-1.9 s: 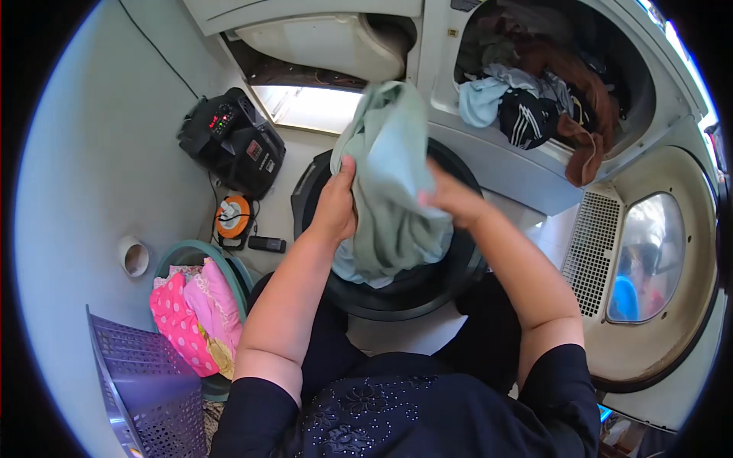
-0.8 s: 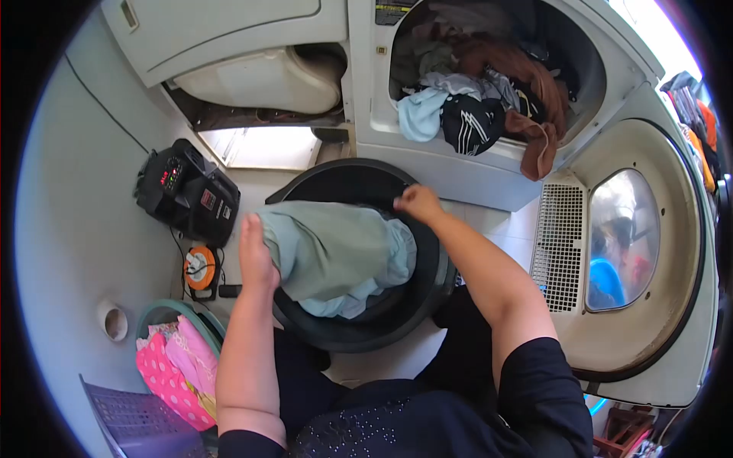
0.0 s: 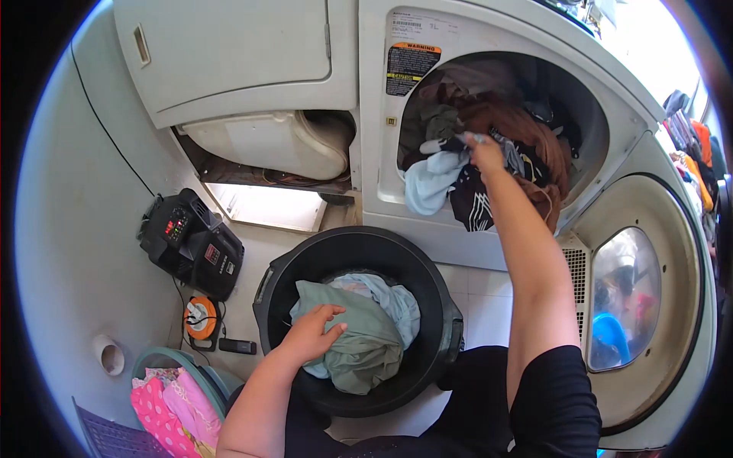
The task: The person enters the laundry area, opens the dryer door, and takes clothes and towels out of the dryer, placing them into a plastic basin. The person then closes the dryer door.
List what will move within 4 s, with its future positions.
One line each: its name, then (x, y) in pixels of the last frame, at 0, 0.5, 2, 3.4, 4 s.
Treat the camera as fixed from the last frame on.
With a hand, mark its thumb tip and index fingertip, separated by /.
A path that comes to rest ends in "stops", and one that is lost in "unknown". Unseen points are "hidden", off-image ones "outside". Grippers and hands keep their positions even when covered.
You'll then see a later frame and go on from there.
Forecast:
sage green garment: (353, 338) (345, 372) (334, 408) stops
brown towel: (527, 137) (527, 137) (524, 174) (375, 338) (376, 335)
grey-blue polka-dot garment: (487, 149) (515, 145) (477, 169) (477, 169) (557, 191)
black garment with white stripes: (475, 200) (481, 188) (513, 212) (513, 212) (453, 199)
left hand: (342, 328)/(341, 314) (342, 330)/(341, 316) (351, 333)/(349, 321) (350, 324)/(367, 298) (362, 352)/(357, 325)
right hand: (466, 139)/(468, 140) (484, 171)/(528, 150) (522, 172)/(526, 170) (370, 300)/(367, 287) (499, 199)/(545, 196)

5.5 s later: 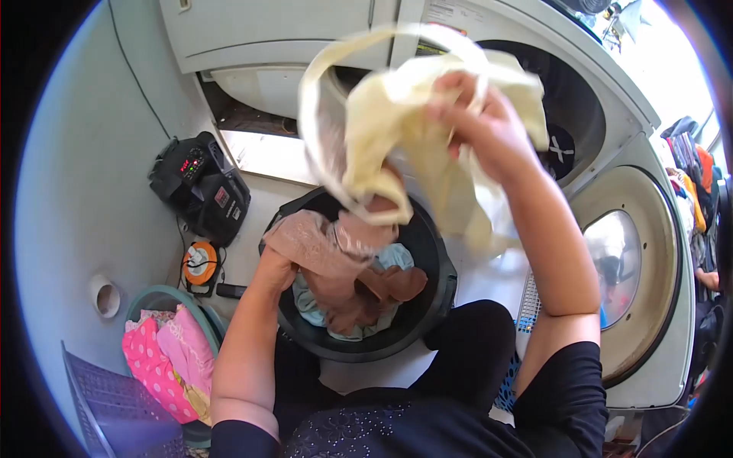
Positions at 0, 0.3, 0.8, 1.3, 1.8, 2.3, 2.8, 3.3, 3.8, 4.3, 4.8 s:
brown towel: (338, 263) (288, 277) (302, 300) (325, 299) (301, 276) (299, 274) (271, 282) (312, 269) (300, 270) (372, 328) (350, 316)
cream tote bag: (435, 132) (391, 209) (409, 247) (409, 247) (409, 247) (382, 261) (363, 245) (386, 239) (395, 264) (381, 257) (372, 257)
left hand: (309, 238)/(313, 216) (254, 243)/(267, 224) (280, 264)/(289, 253) (295, 269)/(277, 234) (251, 245)/(263, 230) (223, 230)/(236, 216) (185, 267)/(240, 223) (302, 256)/(296, 224) (298, 271)/(307, 228) (372, 331)/(357, 285) (307, 296)/(314, 289)
right hand: (438, 111)/(437, 93) (395, 153)/(407, 134) (326, 291)/(321, 259) (359, 257)/(354, 249) (348, 264)/(347, 256) (390, 213)/(381, 206) (356, 245)/(352, 239) (356, 290)/(352, 258) (346, 290)/(358, 250) (378, 287)/(372, 273) (388, 252)/(389, 248)

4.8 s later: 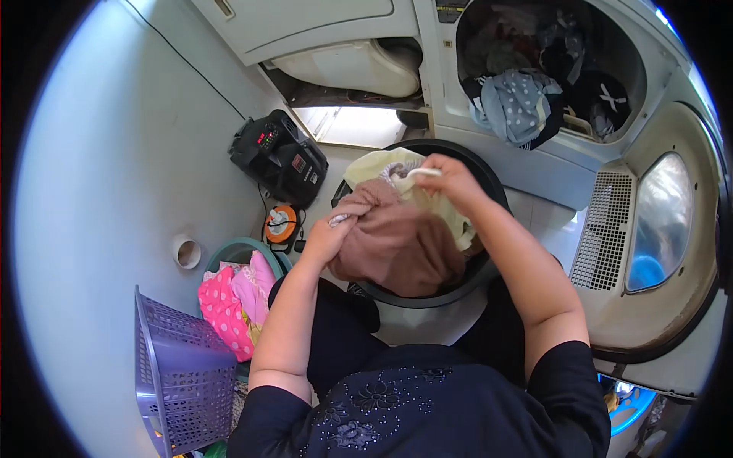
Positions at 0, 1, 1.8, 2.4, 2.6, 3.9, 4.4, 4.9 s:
brown towel: (389, 240) (388, 250) (387, 245) (376, 232) (359, 225) (307, 178) (342, 222) (331, 236)
cream tote bag: (407, 183) (393, 195) (395, 217) (420, 214) (416, 203) (427, 208) stops
left hand: (350, 219)/(358, 214) (363, 206)/(367, 199) (365, 205)/(372, 198) (350, 197)/(353, 186) (316, 191)/(326, 182) (228, 177)/(267, 146) (337, 209)/(326, 190) (270, 193)/(295, 179)
right hand: (423, 181)/(425, 178) (393, 214)/(395, 197) (406, 200)/(401, 183) (407, 191)/(407, 185) (433, 171)/(439, 152) (402, 222)/(394, 200) (415, 206)/(404, 170) (396, 225)/(386, 215)

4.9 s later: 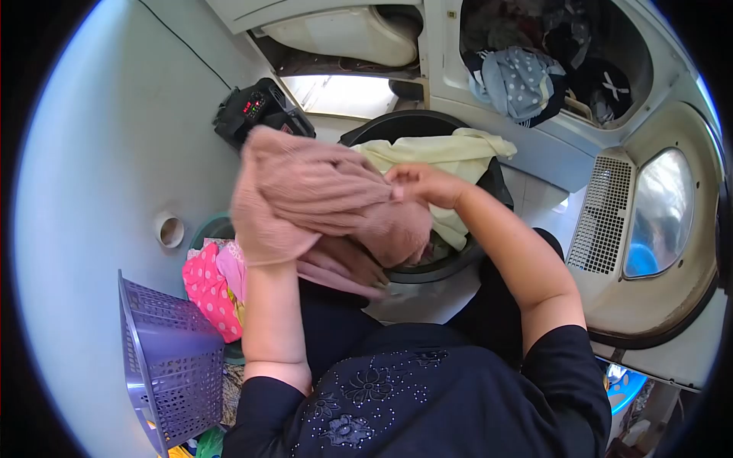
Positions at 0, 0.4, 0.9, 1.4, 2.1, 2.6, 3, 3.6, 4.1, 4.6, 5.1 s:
brown towel: (326, 206) (218, 160) (369, 221) (344, 229) (334, 226) (304, 201) (408, 172) (382, 147) (410, 190) (528, 29) (525, 16)
left hand: (260, 157)/(289, 141) (192, 209)/(196, 175) (404, 166)/(406, 154) (289, 224)/(293, 195) (294, 235)/(282, 228) (300, 190)/(292, 196) (360, 160)/(360, 157) (325, 139)/(334, 118) (386, 174)/(392, 181) (393, 197)/(385, 198) (398, 210)/(392, 205)
right hand: (396, 195)/(384, 185) (409, 181)/(404, 162) (358, 254)/(348, 229) (417, 177)/(409, 181) (384, 242)/(389, 231) (478, 60)/(493, 42) (516, 94)/(529, 84) (397, 182)/(386, 167) (425, 206)/(422, 207) (601, 4)/(590, 3) (526, 54)/(540, 47)

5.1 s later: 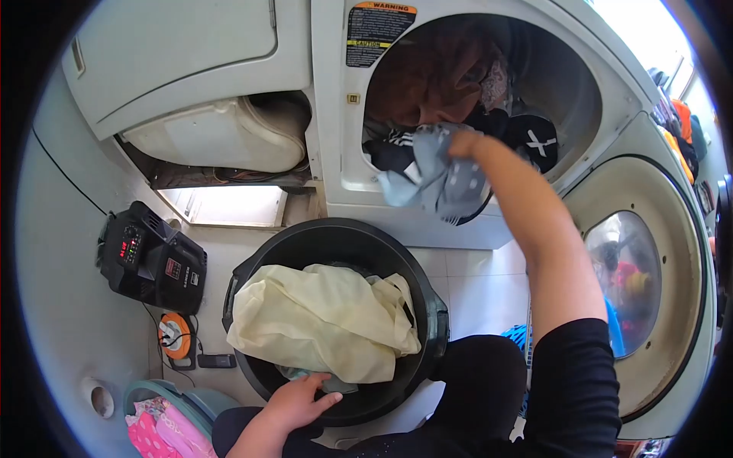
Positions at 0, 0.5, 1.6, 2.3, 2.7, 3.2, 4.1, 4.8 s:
sage green garment: (321, 380) (321, 380) (321, 380) (321, 380) (321, 380) (295, 302) (221, 454) (248, 432)
cream tote bag: (324, 321) (324, 321) (324, 321) (303, 399) (314, 402) (316, 401) hidden (292, 457)
grey-blue polka-dot garment: (447, 172) (408, 114) (401, 117) stops
black garment with white stripes: (392, 151) (392, 151) (406, 135) (419, 149) stops
light blue garment: (339, 274) (339, 274) (339, 274) (339, 274) (339, 274) (354, 287) (399, 324) (367, 364)
pale lavender garment: hidden hidden hidden (310, 291) (310, 291) (307, 302) (295, 340) (369, 367)
left hand: (336, 397)/(323, 381) (339, 384)/(329, 366) (333, 384)/(324, 371) (327, 411)/(326, 392) (339, 449)/(345, 443) (344, 445)/(344, 435) (233, 327)/(258, 300) (237, 325)/(254, 320)
right hand: (445, 131)/(460, 115) (374, 141)/(376, 124) (392, 132)/(408, 118) (309, 422)/(294, 428) (327, 337)/(337, 304) (337, 269)/(329, 262) (333, 334)/(320, 284) (341, 287)/(331, 281)

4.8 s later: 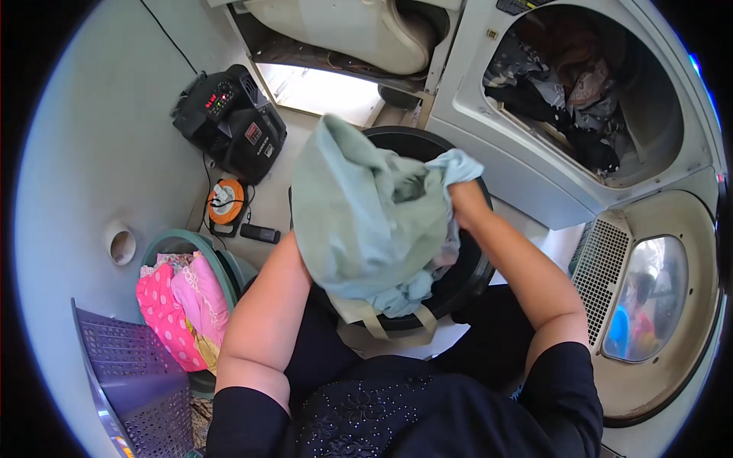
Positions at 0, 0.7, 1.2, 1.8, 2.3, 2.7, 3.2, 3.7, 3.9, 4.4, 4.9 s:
sage green garment: (372, 212) (414, 178) (406, 193) (422, 210) (405, 203) (387, 214) (398, 192) stops
cream tote bag: (372, 315) (372, 315) (372, 315) (372, 315) (372, 315) (372, 315) (347, 242) (356, 203) (356, 240) (353, 209) (353, 209)
pale lavender garment: (447, 246) (446, 228) (446, 217) stops
left hand: (337, 167)/(350, 173) (305, 160)/(327, 155) (361, 178)/(374, 170) (387, 195)/(388, 206) (431, 280)/(445, 241) (447, 388)/(431, 384) (361, 427)/(355, 409) (350, 423)/(343, 414) (387, 390)/(380, 383) (429, 348)/(426, 343) (467, 184)/(483, 171)
right hand: (440, 174)/(430, 167) (440, 172)/(434, 163) (442, 162)/(433, 161) (446, 160)/(446, 163) (442, 217)/(447, 195) (407, 235)/(409, 218) (356, 283)/(359, 271) (414, 164)/(410, 165) (396, 251)/(394, 248) (430, 157)/(427, 155) (531, 80)/(539, 78)

